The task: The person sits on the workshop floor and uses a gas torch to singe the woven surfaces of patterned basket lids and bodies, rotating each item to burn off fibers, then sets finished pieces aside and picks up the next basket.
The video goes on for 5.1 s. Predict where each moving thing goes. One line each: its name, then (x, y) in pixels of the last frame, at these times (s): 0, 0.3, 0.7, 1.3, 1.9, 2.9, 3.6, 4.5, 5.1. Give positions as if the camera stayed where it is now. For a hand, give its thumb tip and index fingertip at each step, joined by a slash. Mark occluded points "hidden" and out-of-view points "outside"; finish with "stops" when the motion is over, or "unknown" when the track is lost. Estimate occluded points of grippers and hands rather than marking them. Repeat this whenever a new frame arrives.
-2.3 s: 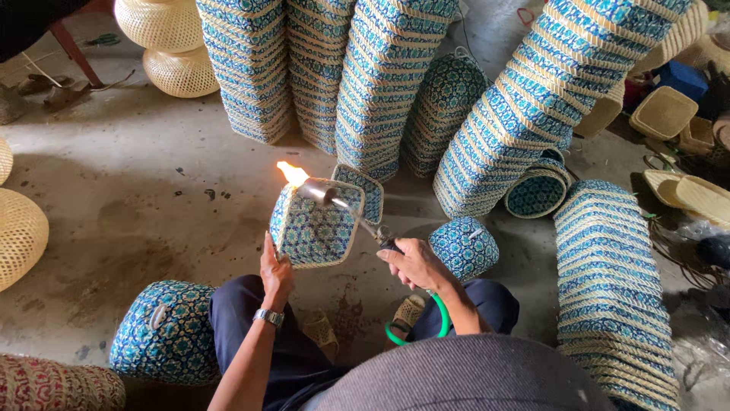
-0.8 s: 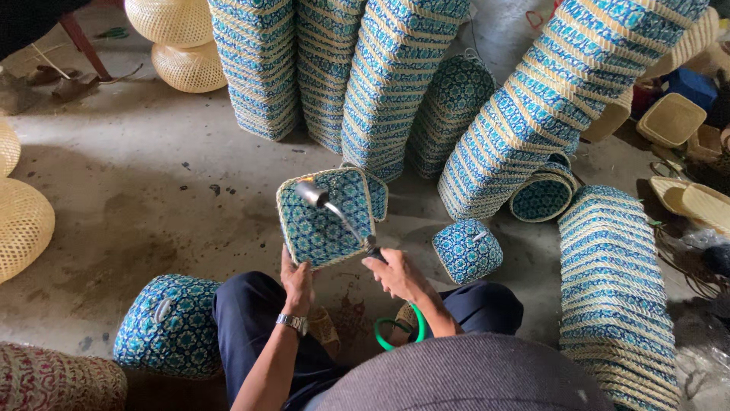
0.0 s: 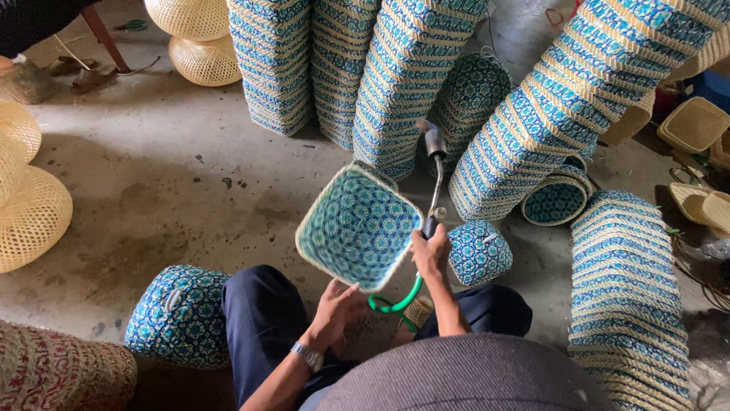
gas torch with green hose: (438, 188) (431, 188) (420, 184) (354, 254) (345, 244) (393, 225) (388, 221) (392, 228) (378, 239)
blue patterned woven basket lid with loop: (358, 227) (376, 271) (372, 267) (343, 230) (335, 232) (332, 234) (315, 216) (317, 205) (330, 203)
left hand: (355, 287)/(354, 275) (316, 280)/(307, 259) (332, 284)/(341, 269) (320, 263)/(316, 245) (316, 262)/(305, 243) (309, 269)/(302, 250) (299, 257)/(292, 245) (310, 247)/(297, 238) (319, 249)/(310, 236)
right hand: (413, 227)/(423, 232) (424, 234)/(434, 237) (416, 229)/(428, 233) (384, 286)/(397, 292) (380, 282)/(388, 278) (412, 261)/(423, 269) (409, 261)/(418, 262) (410, 267)/(422, 268) (395, 270)/(410, 272)

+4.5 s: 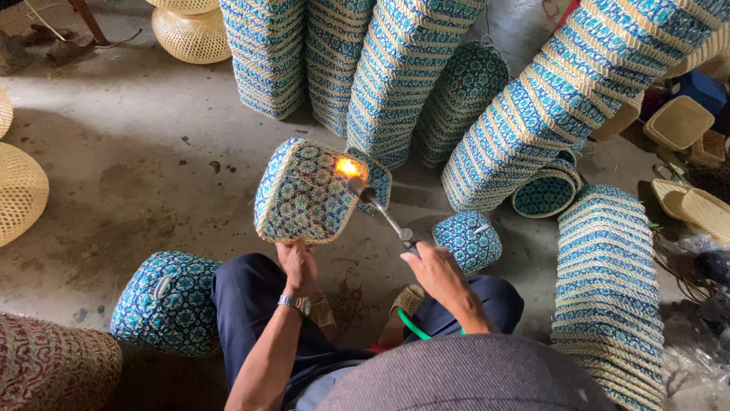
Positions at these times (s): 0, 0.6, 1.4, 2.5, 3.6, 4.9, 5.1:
gas torch with green hose: (387, 217) (372, 228) (370, 222) (406, 188) (389, 210) (399, 214) (395, 231)
blue patterned woven basket lid with loop: (309, 192) (322, 190) (332, 197) (349, 227) (274, 203) (255, 185) (252, 178)
left hand: (301, 234)/(288, 225) (311, 236)/(301, 223) (312, 236)/(317, 226) (325, 246)/(327, 247) (216, 198)/(217, 203) (198, 202)/(216, 188) (209, 210)/(226, 194)
right hand: (404, 256)/(416, 257) (388, 259)/(403, 261) (396, 261)/(406, 259) (403, 228)/(414, 237) (427, 246)/(433, 257) (435, 250)/(442, 264) (432, 263)/(438, 277)

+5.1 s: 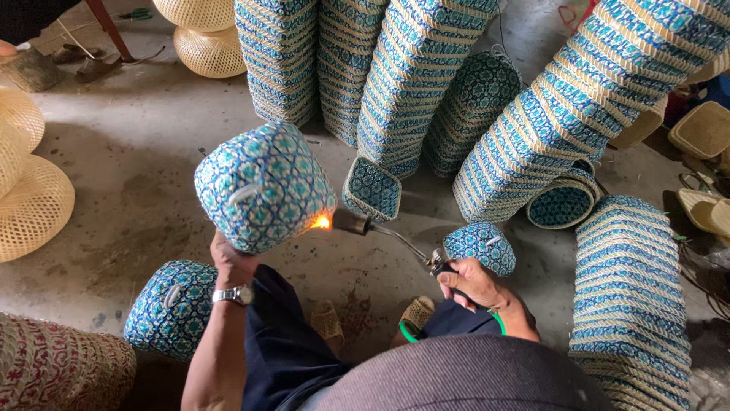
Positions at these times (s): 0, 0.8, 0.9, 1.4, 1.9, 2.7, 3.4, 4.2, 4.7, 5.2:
gas torch with green hose: (403, 242) (412, 217) (414, 214) (402, 225) (391, 205) (372, 229) (372, 239) (416, 204) (381, 205) (424, 184)
blue patterned woven basket lid with loop: (263, 188) (278, 195) (280, 197) (275, 196) (299, 202) (271, 190) (271, 192) (287, 181) (296, 183) (168, 221)
left hand: (222, 220)/(238, 204) (209, 201)/(221, 204) (215, 198)/(222, 209) (218, 199)/(225, 217) (263, 223)/(269, 221) (266, 219)/(273, 210) (248, 226)/(253, 212) (225, 192)/(238, 186) (258, 193)/(264, 188) (150, 262)/(142, 246)
right hand: (440, 275)/(447, 289) (446, 257)/(448, 272) (443, 252)/(446, 267) (432, 256)/(440, 271) (418, 242)/(424, 252) (400, 268)/(408, 273) (404, 271)/(408, 279) (442, 235)/(446, 252) (412, 237)/(414, 245) (450, 230)/(455, 242)

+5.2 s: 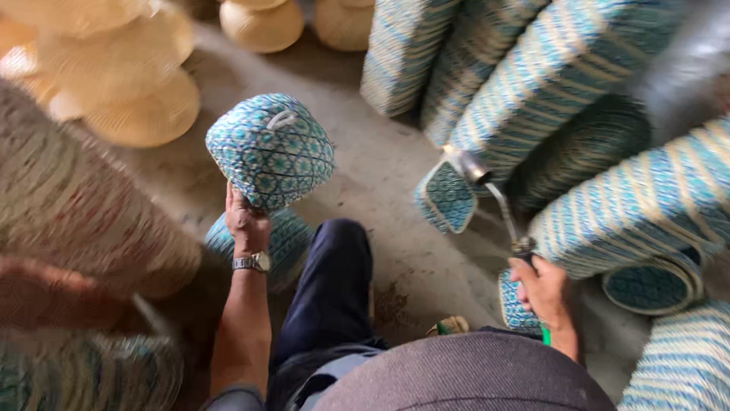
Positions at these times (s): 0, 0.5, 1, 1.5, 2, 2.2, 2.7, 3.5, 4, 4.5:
gas torch with green hose: (504, 208) (500, 210) (502, 213) (495, 213) (494, 218) (497, 216) (478, 205) (479, 201) (476, 209) (467, 238)
blue patterned woven basket lid with loop: (270, 152) (251, 232) (258, 237) (258, 236) (253, 230) stops
blue patterned woven basket lid with loop: (445, 196) (445, 196) (445, 196) (445, 196) (445, 196) (445, 196) (445, 196) (427, 209) (419, 212) (364, 146)
left hand: (234, 186)/(233, 170) (217, 261)/(224, 242) (225, 271)/(222, 268) (281, 238)/(244, 198) (264, 247)/(213, 202) (308, 238)/(282, 211) (413, 223)/(393, 227) (409, 244)/(397, 227) (428, 260)/(419, 250) (338, 191)/(339, 182)
right hand: (515, 263)/(515, 277) (515, 260)/(514, 275) (516, 263)/(516, 275) (512, 267)/(511, 276) (502, 268)/(502, 282) (500, 262)/(499, 276) (474, 251)/(473, 259) (471, 250)/(475, 263) (465, 251)/(464, 260) (469, 289)/(473, 299)

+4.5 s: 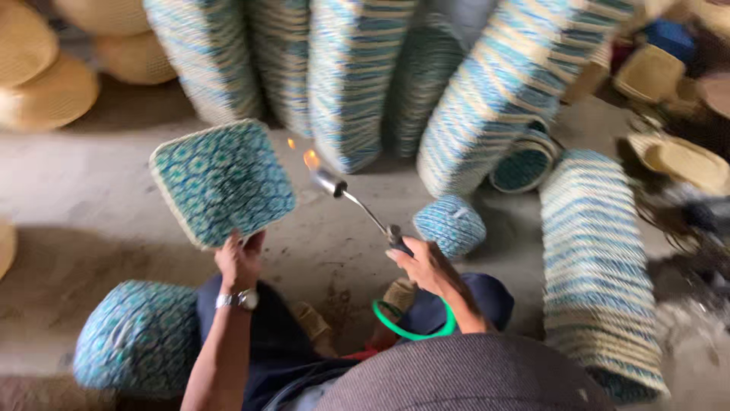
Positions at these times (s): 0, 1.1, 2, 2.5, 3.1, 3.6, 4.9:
gas torch with green hose: (367, 212) (352, 208) (355, 191) (348, 195) (334, 200) (361, 215) (384, 187)
blue patterned woven basket lid with loop: (222, 183) (243, 199) (271, 202) (275, 203) (298, 208) (288, 209) (308, 218)
left hand: (234, 232)/(229, 222) (249, 242)/(241, 231) (259, 241)/(246, 229) (257, 242)/(244, 230) (281, 244)/(273, 231) (281, 247)/(270, 235) (320, 260)/(328, 255)
right hand: (391, 255)/(399, 261) (374, 244)/(387, 249) (377, 228)/(386, 236) (375, 233)/(385, 243) (355, 240)/(362, 245) (371, 251)/(378, 260) (363, 230)/(380, 237)

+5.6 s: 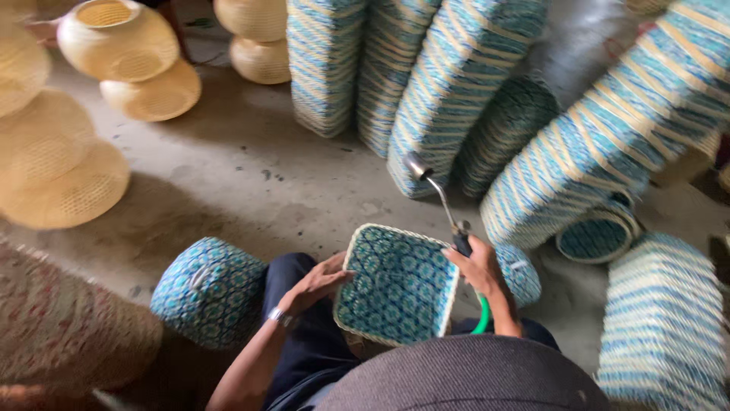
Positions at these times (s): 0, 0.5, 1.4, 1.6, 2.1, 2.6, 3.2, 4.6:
gas torch with green hose: (445, 203) (449, 199) (381, 242) (374, 239) (408, 232) (391, 240) (389, 253) (423, 255)
blue patterned woven basket lid with loop: (396, 285) (391, 255) (361, 228) (358, 232) (359, 234) (373, 229) (354, 211) (339, 213)
left hand: (349, 275)/(357, 256) (345, 270)/(354, 269) (335, 253)/(334, 239) (333, 255)/(324, 237) (336, 254)/(323, 230) (344, 255)/(342, 238) (334, 247)/(321, 232) (326, 252)/(316, 241)
right hand: (446, 252)/(454, 251) (457, 248)/(458, 258) (402, 281)/(409, 276) (402, 280)/(411, 276) (423, 269)/(433, 271) (404, 273)/(414, 284) (406, 285)/(418, 294) (434, 293)/(449, 299)

